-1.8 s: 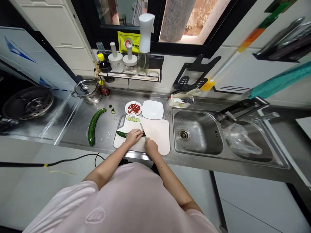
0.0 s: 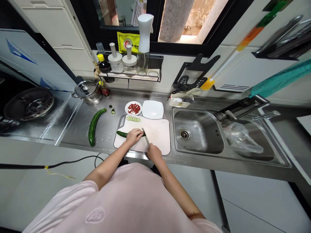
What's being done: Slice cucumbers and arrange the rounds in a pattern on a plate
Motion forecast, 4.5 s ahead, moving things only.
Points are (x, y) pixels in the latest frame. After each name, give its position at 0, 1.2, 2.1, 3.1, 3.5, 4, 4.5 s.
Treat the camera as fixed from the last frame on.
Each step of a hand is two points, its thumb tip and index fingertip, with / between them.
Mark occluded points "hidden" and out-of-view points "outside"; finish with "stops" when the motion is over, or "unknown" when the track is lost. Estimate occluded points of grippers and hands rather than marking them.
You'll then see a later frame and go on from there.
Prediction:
kitchen knife: (146, 138) (147, 139) (148, 142) (152, 138) (152, 139) (152, 140) (155, 139)
round cucumber slice: hidden hidden hidden (147, 132) (145, 131) (146, 128) (139, 120)
left hand: (143, 134)/(144, 133) (143, 134)/(144, 133) (143, 134)/(144, 133) (136, 130)/(138, 128) (143, 132)/(141, 125) (145, 130)/(144, 129) (140, 122)/(138, 120)
right hand: (151, 148)/(150, 148) (151, 149)/(150, 149) (152, 152)/(152, 152) (156, 147)/(157, 142) (157, 147)/(158, 138) (158, 149)/(158, 140) (162, 150)/(162, 142)

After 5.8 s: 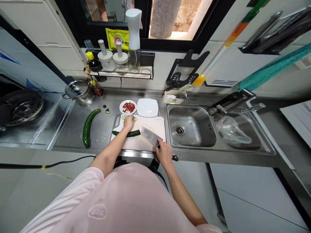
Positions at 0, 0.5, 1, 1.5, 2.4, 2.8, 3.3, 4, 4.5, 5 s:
kitchen knife: (153, 137) (152, 133) (148, 129) (145, 130) (142, 132) (142, 133) (145, 139) (141, 134) (143, 136) (141, 133)
left hand: (135, 120)/(135, 118) (133, 126)/(132, 124) (135, 131)/(135, 130) (138, 132)/(139, 131) stops
right hand: (159, 147)/(158, 140) (157, 143)/(157, 138) (150, 137)/(150, 138) (149, 139)/(149, 139) (147, 140)/(146, 141) (147, 142)/(147, 142) (150, 148)/(149, 148) (146, 143)/(145, 143) (147, 145)/(146, 145) (146, 141)/(145, 141)

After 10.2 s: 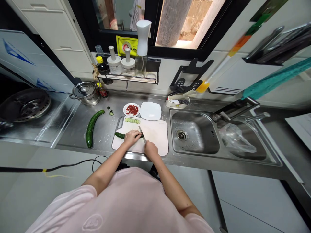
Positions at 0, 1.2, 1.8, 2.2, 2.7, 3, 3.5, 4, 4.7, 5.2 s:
kitchen knife: (143, 136) (143, 135) (146, 143) (146, 144) (147, 144) (149, 139) (153, 140) (153, 141) (156, 141) (156, 141)
round cucumber slice: hidden hidden hidden hidden hidden hidden (145, 132) (146, 135) (140, 122) (140, 121)
left hand: (141, 135)/(142, 134) (141, 135)/(142, 134) (141, 135)/(142, 134) (141, 135)/(142, 134) (141, 135)/(142, 134) (141, 135)/(142, 134) (140, 130)/(140, 125) (146, 135)/(146, 133) (139, 122)/(139, 121) (139, 122)/(139, 122)
right hand: (147, 145)/(147, 145) (147, 144)/(146, 144) (150, 152)/(149, 151) (150, 154)/(150, 154) (151, 154)/(151, 154) (153, 149)/(153, 148) (156, 147)/(157, 140) (158, 149)/(158, 141) (161, 150)/(162, 143) (161, 150)/(162, 143)

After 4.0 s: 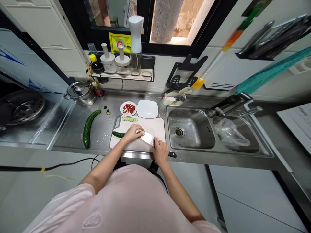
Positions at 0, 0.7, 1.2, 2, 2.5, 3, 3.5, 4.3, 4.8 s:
kitchen knife: (150, 139) (153, 139) (153, 139) (153, 133) stops
shorter cut cucumber: (125, 135) (125, 135) (125, 135) (126, 135) (118, 132) (107, 132) stops
round cucumber slice: (143, 133) (137, 120) stops
left hand: (143, 133)/(143, 131) (136, 121)/(136, 119) (136, 120)/(136, 121) (132, 139)/(133, 131) (125, 130)/(122, 125) (113, 126)/(108, 124) (113, 126)/(108, 124) (135, 123)/(135, 120) (136, 122)/(137, 119)

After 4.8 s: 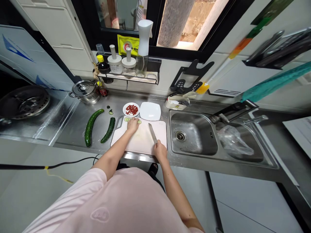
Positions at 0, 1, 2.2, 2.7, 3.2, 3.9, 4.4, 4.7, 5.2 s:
kitchen knife: (154, 135) (153, 135) (140, 139) (141, 140) (140, 138) (139, 137) (139, 137) (141, 140) (139, 137)
round cucumber slice: (139, 122) (133, 130) stops
left hand: (138, 123)/(139, 121) (130, 129)/(131, 127) stops
right hand: (157, 145)/(157, 144) (156, 143)/(157, 143) (147, 147)/(146, 146) (148, 148)/(147, 147) (147, 145)/(145, 145) (147, 144)/(144, 143) (147, 145)/(145, 145) (149, 149)/(147, 148) (146, 145)/(144, 144)

